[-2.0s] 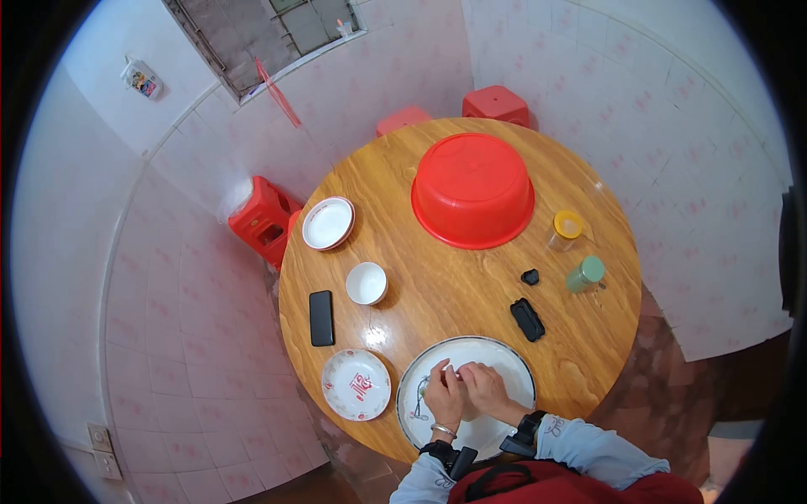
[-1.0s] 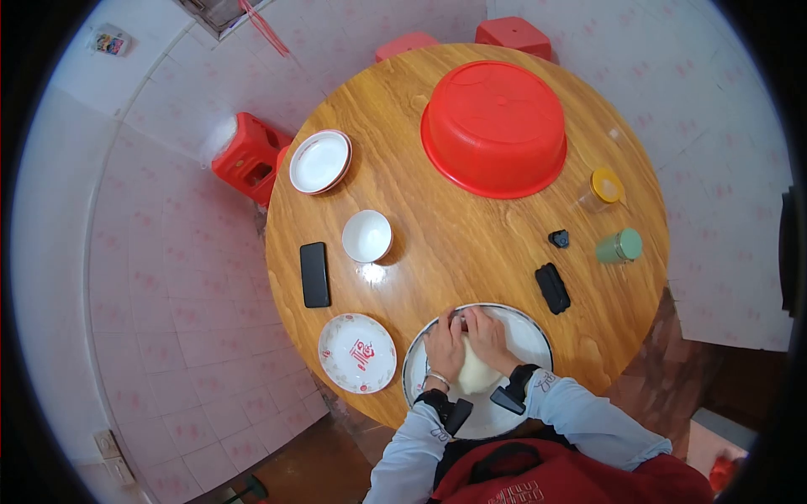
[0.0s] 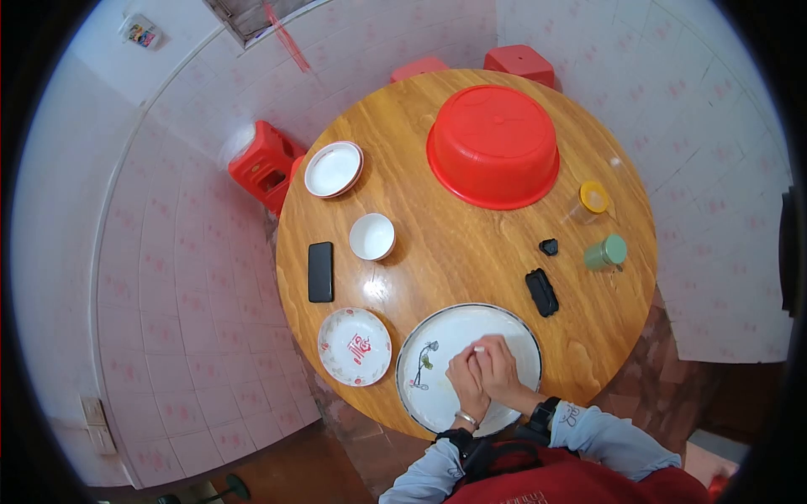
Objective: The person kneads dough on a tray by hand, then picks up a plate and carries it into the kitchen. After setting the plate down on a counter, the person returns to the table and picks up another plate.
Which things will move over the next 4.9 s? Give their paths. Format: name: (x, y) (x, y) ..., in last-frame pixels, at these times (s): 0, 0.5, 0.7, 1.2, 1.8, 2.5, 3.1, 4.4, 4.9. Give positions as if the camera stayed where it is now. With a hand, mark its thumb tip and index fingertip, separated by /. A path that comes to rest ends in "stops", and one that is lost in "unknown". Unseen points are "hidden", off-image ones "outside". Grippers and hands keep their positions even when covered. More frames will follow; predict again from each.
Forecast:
pale dough lump: (475, 365) (484, 356) (487, 356) (480, 376) (477, 367) (487, 376) hidden hidden (468, 385)
left hand: (473, 359)/(474, 349) (465, 324)/(462, 314) (465, 318)/(462, 306) (467, 356)/(455, 340) (455, 345)/(449, 332) (489, 391)/(470, 352) (465, 404)/(457, 377) (472, 414)/(463, 389) (462, 375)/(454, 359)
right hand: (480, 353)/(477, 346) (469, 315)/(467, 310) (470, 312)/(469, 305) (475, 347)/(474, 347) (462, 341)/(462, 333) (471, 327)/(461, 338) (450, 381)/(448, 367) (464, 386)/(460, 383) (453, 345)/(452, 341)

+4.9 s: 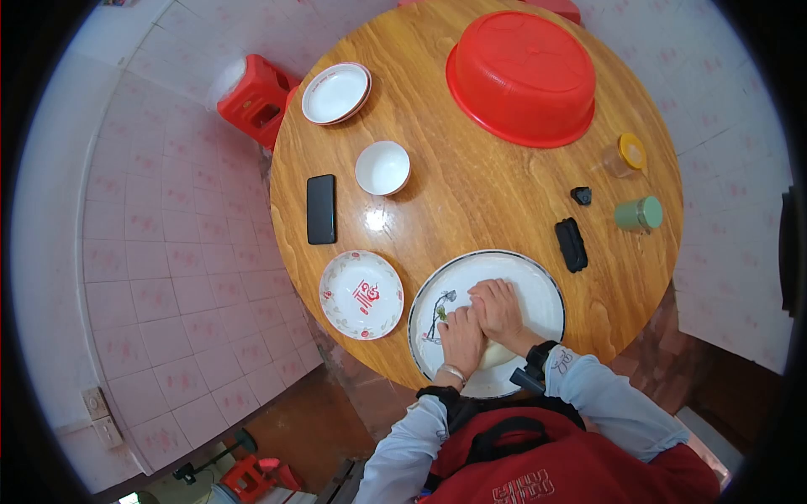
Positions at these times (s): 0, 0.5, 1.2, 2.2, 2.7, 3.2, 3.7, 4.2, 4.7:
left hand: (480, 331)/(472, 312) (475, 317)/(470, 299) (386, 320)/(406, 303) (339, 306)/(359, 277) (338, 299)/(360, 266) (341, 308)/(362, 274) (370, 294)/(374, 275) (424, 344)/(436, 329) (446, 330)/(443, 314)
right hand: (476, 299)/(475, 294) (490, 267)/(482, 278) (503, 267)/(480, 281) (447, 406)/(412, 385) (451, 392)/(417, 391) (446, 399)/(422, 396) (442, 403)/(419, 409) (529, 263)/(499, 264) (503, 278)/(489, 283)

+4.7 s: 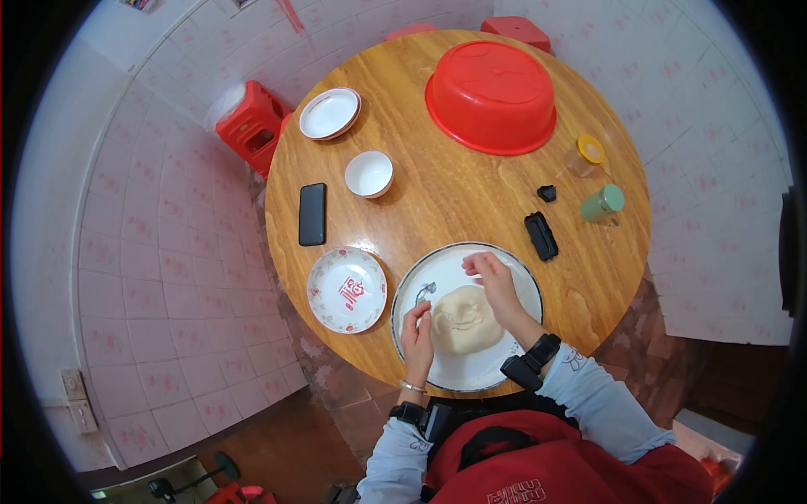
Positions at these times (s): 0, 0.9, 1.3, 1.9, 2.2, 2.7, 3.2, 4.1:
pale dough lump: (467, 320) (475, 345) (465, 312) (480, 313) (465, 329) (453, 296) (466, 302) (460, 321)
left hand: (428, 314)/(424, 301) (468, 372)/(463, 338) (459, 344)/(451, 316) (467, 334)/(463, 292) (470, 356)/(455, 312) (457, 323)/(446, 290) (461, 319)/(449, 280) (463, 358)/(448, 323)
right hand: (476, 255)/(464, 263) (459, 358)/(456, 348) (449, 310)/(448, 302) (471, 269)/(459, 285) (455, 313)/(452, 305) (445, 283)/(444, 272) (453, 267)/(451, 273) (454, 328)/(451, 315)

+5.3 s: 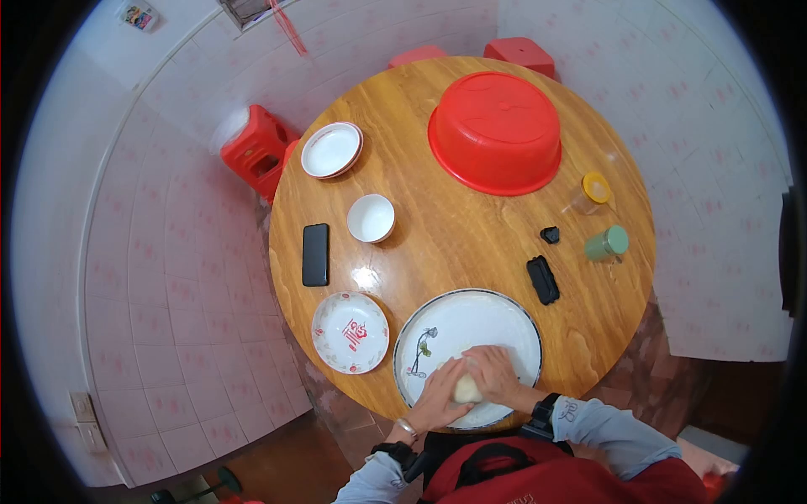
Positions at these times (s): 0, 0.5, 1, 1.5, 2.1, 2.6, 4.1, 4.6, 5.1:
pale dough lump: (472, 383) (462, 374) (467, 370) (462, 370) (459, 370) (465, 363) (468, 346) (469, 379) (469, 376)
left hand: (473, 409)/(465, 364) (464, 389)/(446, 354) (463, 356)/(445, 337) (464, 382)/(447, 354) (464, 390)/(447, 356) (458, 365)/(445, 339) (456, 352)/(442, 326) (475, 399)/(460, 366) (471, 393)/(452, 362)
right hand: (471, 366)/(468, 353) (460, 364)/(456, 350) (467, 331)/(465, 333) (470, 335)/(464, 338) (457, 353)/(454, 344) (460, 319)/(461, 321) (445, 312)/(447, 312) (471, 363)/(471, 359) (459, 362)/(458, 354)

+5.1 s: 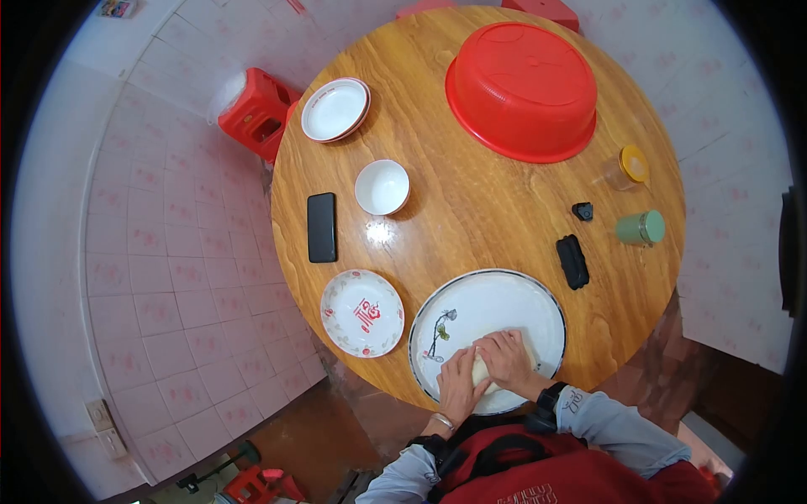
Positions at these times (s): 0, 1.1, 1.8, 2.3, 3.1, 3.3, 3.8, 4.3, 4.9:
pale dough lump: (489, 365) (492, 357) (487, 349) (485, 337) (479, 365) (480, 358) (475, 343) (483, 378) (483, 358)
left hand: (490, 382)/(472, 349) (485, 359)/(467, 339) (485, 372)/(471, 334) (482, 346)/(466, 316) (486, 383)/(473, 357) (481, 372)/(470, 346) (470, 335)/(460, 316) (482, 392)/(476, 366) (475, 375)/(468, 346)
right hand: (480, 352)/(478, 343) (510, 323)/(501, 327) (484, 327)/(485, 320) (480, 289)/(482, 295) (481, 349)/(480, 344) (477, 336)/(476, 331) (472, 292)/(475, 296) (478, 344)/(476, 337) (471, 335)/(468, 327)

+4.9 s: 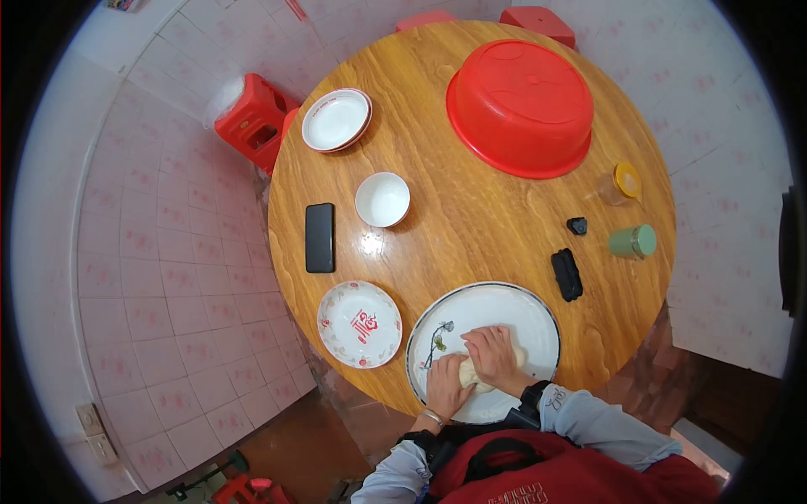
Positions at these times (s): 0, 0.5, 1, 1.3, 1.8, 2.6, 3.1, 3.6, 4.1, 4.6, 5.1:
pale dough lump: (480, 368) (485, 361) (475, 373) (477, 373) (474, 347) (484, 392) (482, 359) (491, 367) (473, 377) (475, 353) (475, 390)
left hand: (472, 385)/(465, 356) (475, 367)/(466, 341) (479, 397)/(472, 367) (482, 391)/(462, 361) (464, 348)/(449, 325) (486, 404)/(467, 379) (469, 364)/(454, 340) (487, 386)/(495, 362) (477, 394)/(466, 368) (469, 339)/(454, 324) (479, 405)/(468, 392)
right hand: (469, 346)/(466, 338) (473, 307)/(471, 312) (477, 344)/(477, 339) (480, 360)/(478, 351) (465, 308)/(470, 311) (475, 385)/(472, 377) (458, 325)/(457, 319) (495, 333)/(495, 329) (475, 377)/(472, 365) (475, 310)/(474, 307) (487, 371)/(485, 365)

